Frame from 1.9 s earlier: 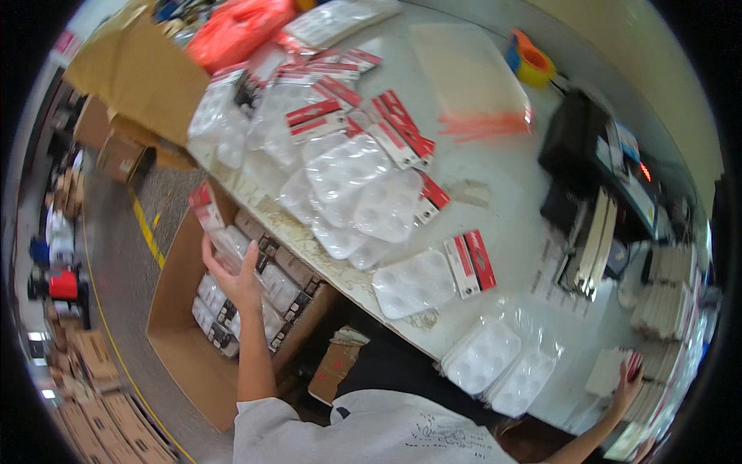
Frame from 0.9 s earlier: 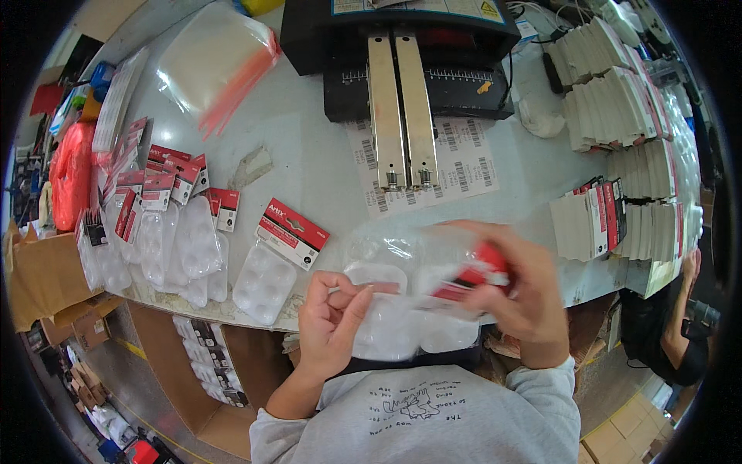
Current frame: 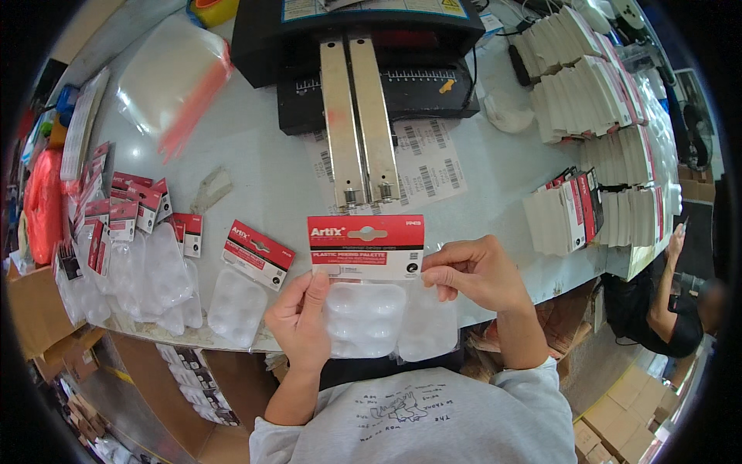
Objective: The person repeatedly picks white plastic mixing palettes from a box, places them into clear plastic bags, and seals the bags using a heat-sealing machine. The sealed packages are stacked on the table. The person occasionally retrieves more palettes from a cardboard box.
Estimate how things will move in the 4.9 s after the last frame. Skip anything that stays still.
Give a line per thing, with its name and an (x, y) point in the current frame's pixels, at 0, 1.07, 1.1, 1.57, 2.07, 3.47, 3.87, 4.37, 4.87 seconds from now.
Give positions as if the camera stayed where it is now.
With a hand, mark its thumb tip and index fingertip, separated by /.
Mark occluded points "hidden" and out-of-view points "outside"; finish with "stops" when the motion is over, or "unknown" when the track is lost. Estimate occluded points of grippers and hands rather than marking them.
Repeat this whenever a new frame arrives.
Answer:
packaged palette with red header: (246, 290) (246, 290) (246, 290) (248, 298) (157, 278) hidden hidden hidden hidden
bagged white palette: (364, 318) (366, 266) (367, 266) (230, 303) (138, 286) (121, 273) stops
red and white header card: (365, 246) (344, 187) (344, 186) (243, 258) (111, 236) (104, 220) stops
bagged white palette: (429, 322) (429, 322) (429, 322) (429, 322) (429, 322) (375, 330) (377, 335) (369, 332) (365, 266)
red and white header card: hidden hidden hidden (585, 210) (588, 208) (392, 266) (396, 274) (363, 258) (343, 188)
left hand: (318, 275)/(322, 269) (314, 213)/(321, 236) (314, 212)/(320, 235) (227, 275)/(209, 257) (158, 265)/(107, 264) (352, 298)/(356, 291) (361, 295)/(359, 298) (322, 285)/(334, 295) (313, 209)/(325, 231)
right hand: (423, 271)/(420, 268) (411, 206)/(402, 213) (411, 205)/(402, 212) (573, 207)/(594, 187) (577, 211)/(595, 188) (390, 272)/(389, 250) (392, 284)/(392, 261) (421, 280)/(418, 287) (407, 202)/(402, 211)

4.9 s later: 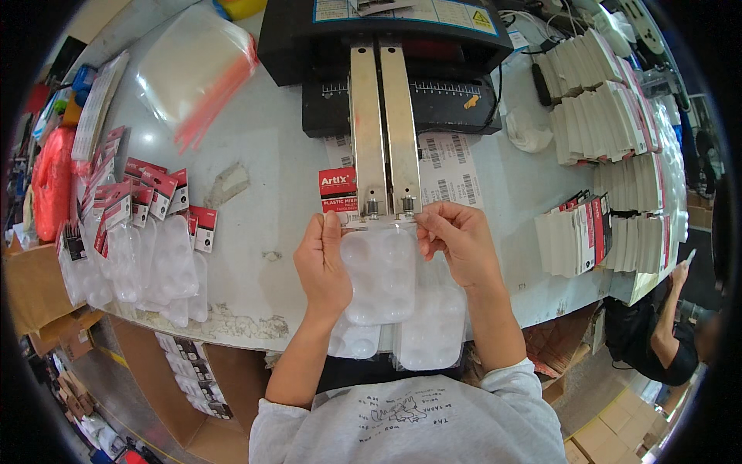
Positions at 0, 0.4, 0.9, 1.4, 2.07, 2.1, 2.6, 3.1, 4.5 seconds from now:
bagged white palette: (378, 275) (379, 274) (380, 275) (229, 266) (229, 266) (229, 266) (229, 266) (229, 266) hidden
red and white header card: (362, 195) (364, 196) (370, 200) (238, 206) stops
bagged white palette: (431, 327) (431, 327) (431, 327) (431, 327) (418, 331) (419, 333) (397, 352) (385, 341) (233, 272)
red and white header card: hidden hidden hidden (597, 223) (595, 280) (571, 318) (415, 311) (403, 281) (217, 208)
left hand: (330, 214)/(340, 237) (331, 214)/(341, 238) (331, 217)/(342, 235) (361, 285)/(333, 270) (399, 309)/(403, 307) (400, 313)/(405, 307) (391, 315)/(395, 317) (356, 296)/(361, 301) (410, 296)/(398, 288)
right hand: (424, 214)/(419, 223) (424, 216)/(418, 225) (425, 215)/(418, 223) (570, 227)/(604, 204) (556, 259)/(594, 239) (522, 294)/(562, 251) (416, 300)/(433, 279) (441, 282)/(441, 274) (576, 228)/(608, 211)

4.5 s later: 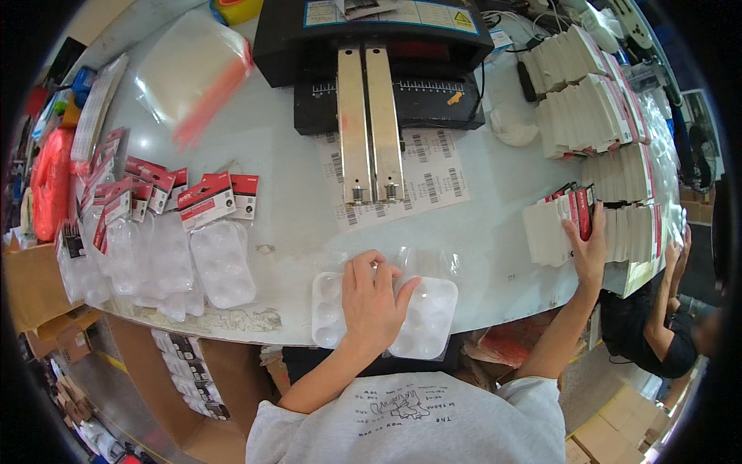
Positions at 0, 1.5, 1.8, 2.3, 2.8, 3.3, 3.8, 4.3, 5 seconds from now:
bagged white palette: (421, 317) (369, 319) (367, 323) (369, 263) (212, 268) stops
red and white header card: (583, 212) (375, 255) (369, 251) (353, 188) (180, 214) stops
bagged white palette: hidden (424, 315) (424, 315) (424, 315) (424, 315) (424, 323) (387, 327) (390, 320) (369, 304)
red and white header card: hidden hidden hidden hidden (583, 210) (585, 216) (422, 266) (415, 267) (364, 231)
left hand: (401, 288)/(388, 280) (339, 275)/(346, 281) (326, 273)/(336, 282) (321, 211)/(328, 232) (362, 273)/(338, 257) (413, 279)/(401, 274) (384, 292)/(384, 291) (379, 288)/(377, 292) (324, 249)/(330, 267)
right hand: (565, 220)/(597, 203) (422, 262)/(422, 246) (426, 282)/(422, 286) (411, 211)/(403, 215) (567, 221)/(597, 201) (566, 219)/(589, 205) (415, 269)/(418, 249) (404, 275)/(412, 255) (411, 255)/(408, 262)

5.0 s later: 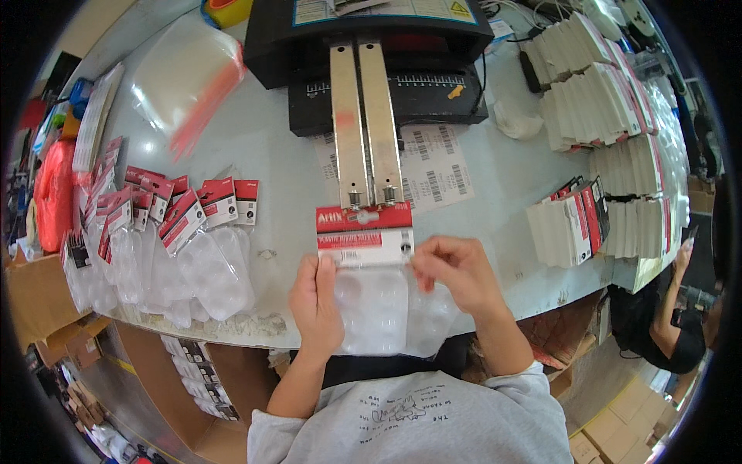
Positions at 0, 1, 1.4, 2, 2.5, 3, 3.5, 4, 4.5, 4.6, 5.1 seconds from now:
bagged white palette: (371, 310) (370, 267) (266, 276) (217, 250) stops
red and white header card: (365, 234) (356, 189) (242, 196) (181, 212) stops
bagged white palette: (328, 308) (328, 308) (328, 308) (375, 308) (375, 329) (368, 319) (371, 296) (365, 304) (369, 315) (369, 295) (348, 283)
red and white header card: hidden hidden (580, 215) (595, 210) (409, 263) (382, 257) (366, 231) (361, 236) (365, 238) (362, 215) (334, 199)
left hand: (325, 253)/(332, 271) (322, 215)/(331, 238) (221, 228)/(217, 228) (356, 279)/(325, 261) (371, 295)/(375, 290) (342, 279)/(348, 285) (325, 251)/(334, 271) (326, 243)/(336, 263) (323, 254)/(336, 272) (322, 235)/(336, 250) (284, 228)/(293, 233)
right hand: (415, 257)/(411, 264) (420, 213)/(414, 218) (560, 198)/(579, 184) (577, 214)/(603, 195) (402, 275)/(411, 258) (417, 267)/(422, 253) (415, 251)/(413, 259) (411, 246)/(413, 262) (418, 253)/(419, 260) (415, 233)/(415, 242) (470, 209)/(482, 192)

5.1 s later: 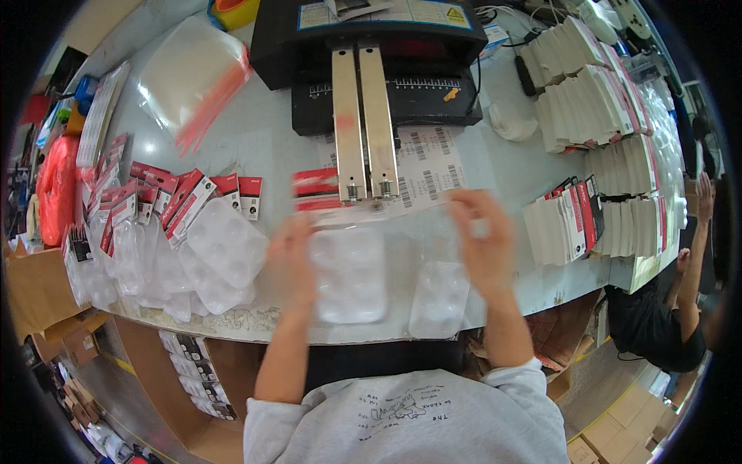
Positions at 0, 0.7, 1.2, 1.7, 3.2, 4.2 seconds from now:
bagged white palette: (349, 275) (302, 266) (302, 266) (302, 266) (212, 259) hidden
red and white header card: (336, 195) (293, 203) (293, 203) (293, 203) (227, 193) hidden
bagged white palette: (439, 298) (420, 312) (368, 330) (365, 318) (186, 250) hidden
red and white header card: hidden (590, 218) (408, 280) (366, 248) (182, 193) hidden
left hand: (287, 222)/(296, 228) (397, 276)/(395, 276) (375, 296)/(372, 294) (326, 274)/(336, 288) (247, 243)/(230, 211) (351, 174)/(359, 142)
right hand: (467, 205)/(478, 189) (560, 224)/(594, 208) (406, 288)/(415, 274) (420, 277)/(417, 280) (257, 292)/(249, 242) (420, 460)/(416, 461)

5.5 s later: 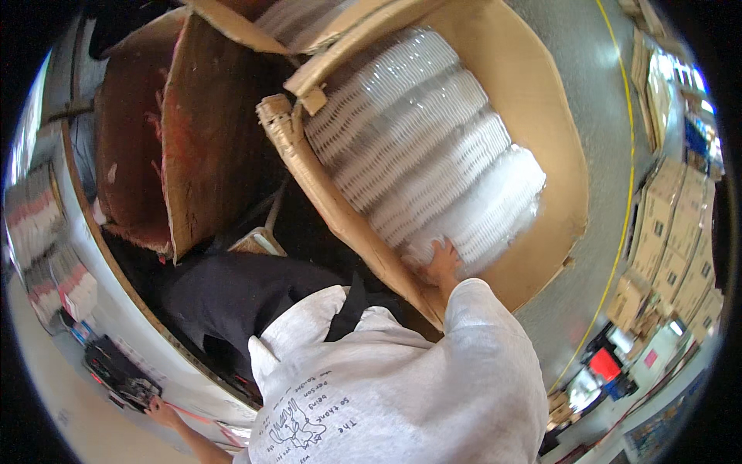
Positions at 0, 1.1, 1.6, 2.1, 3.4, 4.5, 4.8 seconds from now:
stack of bagged white palettes: (435, 249) (424, 220) (150, 382) (215, 406) (205, 395) stops
left hand: (156, 395)/(153, 397) (218, 388)/(214, 391) (191, 409)/(149, 380) (232, 409)/(223, 378) (205, 393)/(215, 384) (213, 414)/(213, 411) (208, 406)/(208, 405)
right hand: (420, 268)/(435, 242) (436, 221)/(430, 216) (177, 379)/(124, 333) (205, 404)/(183, 393) (177, 362)/(161, 344) (100, 302)/(91, 297) (89, 325)/(72, 319)

